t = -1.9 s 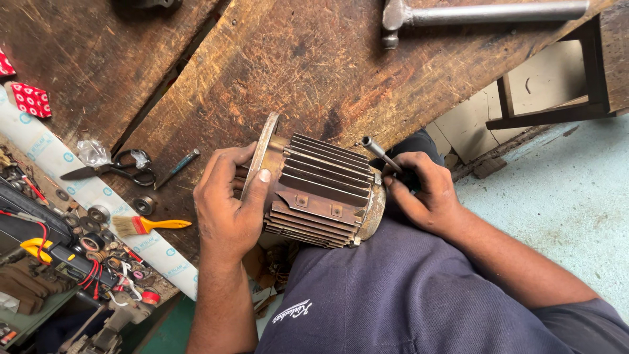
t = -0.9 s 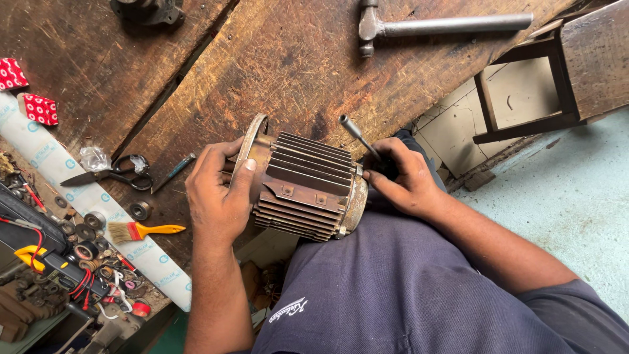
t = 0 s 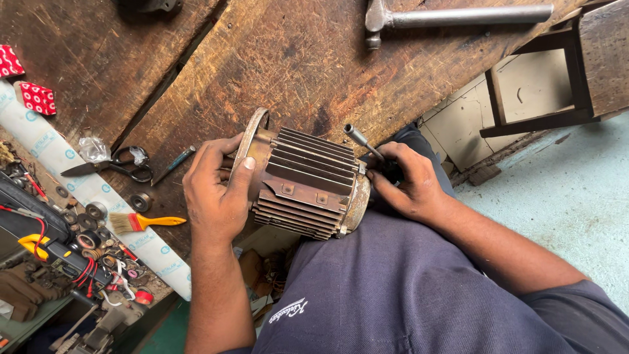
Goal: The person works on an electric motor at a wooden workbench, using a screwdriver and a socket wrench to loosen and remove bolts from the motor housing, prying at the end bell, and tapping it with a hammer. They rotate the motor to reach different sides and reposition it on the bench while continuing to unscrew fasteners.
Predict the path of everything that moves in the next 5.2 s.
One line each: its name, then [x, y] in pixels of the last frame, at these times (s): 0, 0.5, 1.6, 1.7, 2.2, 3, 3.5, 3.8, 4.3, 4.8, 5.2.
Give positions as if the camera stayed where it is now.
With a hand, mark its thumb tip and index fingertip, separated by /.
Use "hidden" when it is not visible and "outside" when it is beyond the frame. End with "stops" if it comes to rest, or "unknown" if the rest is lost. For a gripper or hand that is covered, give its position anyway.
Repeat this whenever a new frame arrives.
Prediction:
finned electric motor: [307, 181] [308, 182] [301, 176] [301, 176] [291, 173] [292, 172] [291, 173] [292, 173] [288, 171] [290, 185] [291, 189]
green-handled socket driver: [377, 155] [375, 158] [421, 142] [432, 168] [421, 187] [423, 188] [418, 185] [414, 186] [420, 187] [413, 173] [402, 175]
left hand: [248, 159]/[241, 138] [250, 161]/[242, 139] [244, 150]/[236, 130] [241, 152]/[235, 130] [232, 148]/[225, 128] [234, 148]/[227, 126] [233, 149]/[226, 128] [231, 150]/[223, 132] [216, 126]/[210, 131] [212, 71]/[255, 118] [212, 83]/[234, 127]
right hand: [373, 175]/[375, 156] [376, 178]/[375, 157] [434, 153]/[421, 126] [443, 179]/[430, 153] [437, 189]/[410, 177] [424, 193]/[436, 173] [419, 195]/[436, 174] [416, 195]/[424, 180] [421, 187]/[429, 167] [416, 194]/[420, 172] [423, 203]/[420, 185]

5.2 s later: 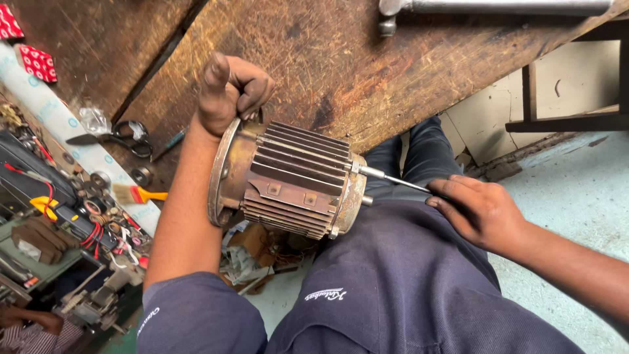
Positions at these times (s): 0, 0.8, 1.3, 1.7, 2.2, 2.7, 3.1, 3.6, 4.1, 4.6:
finned electric motor: [292, 179] [294, 176] [295, 170] [299, 158] [277, 139] [249, 142] [262, 142] [304, 151] [304, 151] [307, 166]
green-handled socket driver: [409, 184] [408, 183] [418, 170] [434, 151] [458, 76] [413, 24] stops
steel ball-peen hammer: [482, 6] [482, 6] [482, 6] [482, 6] [482, 6] outside outside [578, 53] [436, 219] [441, 227]
left hand: [210, 61]/[237, 108] [224, 53]/[241, 102] [226, 47]/[243, 93] [269, 29]/[273, 52] [385, 146]/[362, 121] [313, 126]/[289, 102] [216, 137]/[184, 115] [238, 106]/[264, 68] [385, 117]/[400, 124] [388, 136]/[391, 156]
right hand: [432, 205]/[432, 185] [434, 206]/[436, 191] [441, 189]/[448, 172] [458, 167]/[451, 166] [476, 106]/[479, 81] [413, 13]/outside outside [559, 69]/[559, 63] [424, 205]/[409, 201] [420, 230]/[408, 219]

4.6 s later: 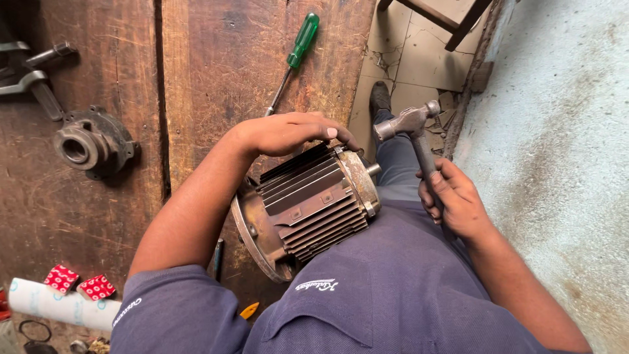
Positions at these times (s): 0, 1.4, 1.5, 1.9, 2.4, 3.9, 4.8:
finned electric motor: [308, 206] [307, 206] [306, 206] [302, 204] [301, 200] [295, 209] [273, 213]
steel ball-peen hammer: [423, 152] [421, 152] [433, 149] [409, 156] [399, 160] [302, 21] [231, 14]
left hand: [332, 134]/[352, 144] [334, 136]/[350, 123] [332, 134]/[349, 123] [325, 134]/[344, 137] [322, 135]/[340, 133] [237, 245]/[195, 221] [240, 270]/[233, 259]
right hand: [434, 175]/[420, 176] [432, 178]/[420, 177] [440, 170]/[426, 171] [416, 177]/[405, 179] [406, 175]/[397, 179] [356, 25]/[340, 4] [320, 117]/[304, 111]

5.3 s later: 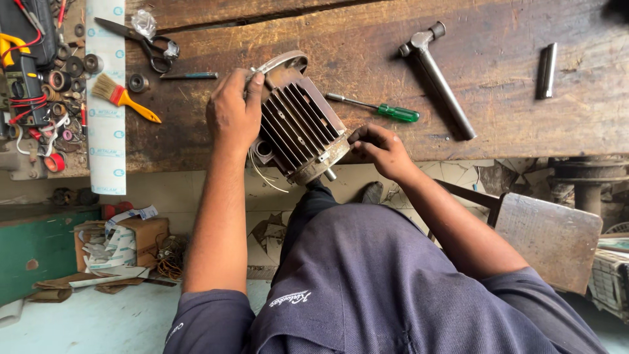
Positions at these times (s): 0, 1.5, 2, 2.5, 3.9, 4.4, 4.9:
finned electric motor: [297, 125] [309, 117] [332, 110] [313, 120] [279, 78] [276, 58] [278, 52]
long thin through-bolt: hidden [399, 152] [440, 195] [418, 96] [376, 109] [366, 83] [361, 70]
left hand: [260, 74]/[253, 84] [269, 87]/[266, 68] [278, 98]/[279, 87] [271, 120]/[261, 140] [226, 70]/[222, 75] [221, 27]/[214, 39] [221, 6]/[214, 26]
right hand: [356, 146]/[353, 141] [412, 164]/[410, 164] [461, 204]/[455, 202] [448, 121]/[446, 112] [425, 114]/[415, 104] [407, 88]/[399, 79] [407, 77]/[400, 69]

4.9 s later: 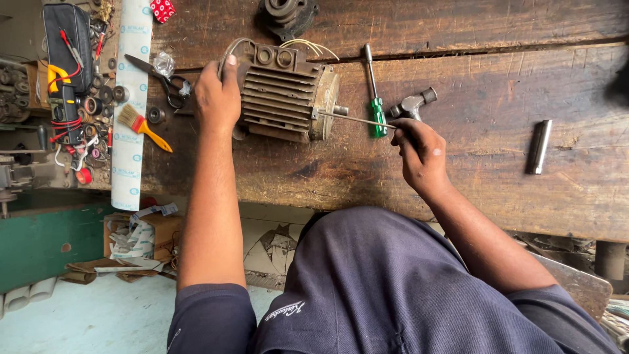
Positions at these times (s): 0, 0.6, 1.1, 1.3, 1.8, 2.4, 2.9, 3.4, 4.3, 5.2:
finned electric motor: [281, 96] [290, 95] [312, 98] [317, 100] [319, 108] [310, 112] [306, 112] [309, 109] [316, 104] [320, 105]
long thin through-bolt: [358, 120] [334, 113] [327, 112] [329, 113] [327, 118] [316, 119] [318, 121] [318, 115] [325, 114] [326, 112]
left hand: [231, 56]/[226, 69] [222, 64]/[230, 66] [245, 106]/[240, 91] [251, 105]/[244, 92] [254, 114]/[244, 97] [253, 112]/[239, 96] [249, 106]/[242, 85] [252, 103]/[245, 83] [256, 97]/[252, 77] [257, 97]/[253, 76]
right hand: [401, 132]/[395, 123] [352, 120]/[358, 111] [361, 123]/[358, 112] [362, 123]/[360, 114] [362, 129]/[366, 119] [361, 150]/[371, 127] [351, 144]/[352, 131] [351, 132]/[354, 119] [366, 119]/[366, 111] [362, 122]/[364, 109]

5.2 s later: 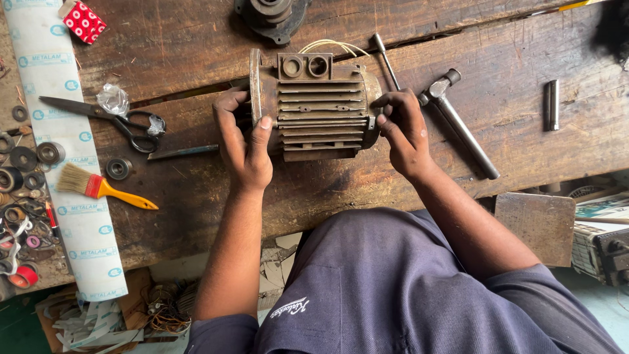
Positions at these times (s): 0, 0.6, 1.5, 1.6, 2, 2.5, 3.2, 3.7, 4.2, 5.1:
finned electric motor: [316, 109] [316, 109] [316, 108] [317, 106] [309, 100] [292, 107] stops
long thin through-bolt: [339, 118] [338, 118] [339, 116] [342, 113] [350, 106] [359, 98] [366, 132] [370, 131] [366, 123] [340, 123]
left hand: [264, 120]/[246, 95] [264, 120]/[247, 95] [264, 113]/[248, 90] [264, 113]/[248, 90] [257, 100]/[229, 84] [298, 172]/[268, 165] [346, 125]/[351, 120] [345, 124]/[351, 124] [338, 125]/[338, 121] [298, 122]/[297, 119]
right hand: [380, 119]/[378, 106] [382, 112]/[381, 102] [380, 129]/[381, 110] [378, 123]/[380, 110] [370, 109]/[376, 103] [388, 103]/[381, 95] [404, 138]/[404, 136] [406, 136]/[406, 134] [399, 121]/[400, 117] [349, 125]/[346, 119]

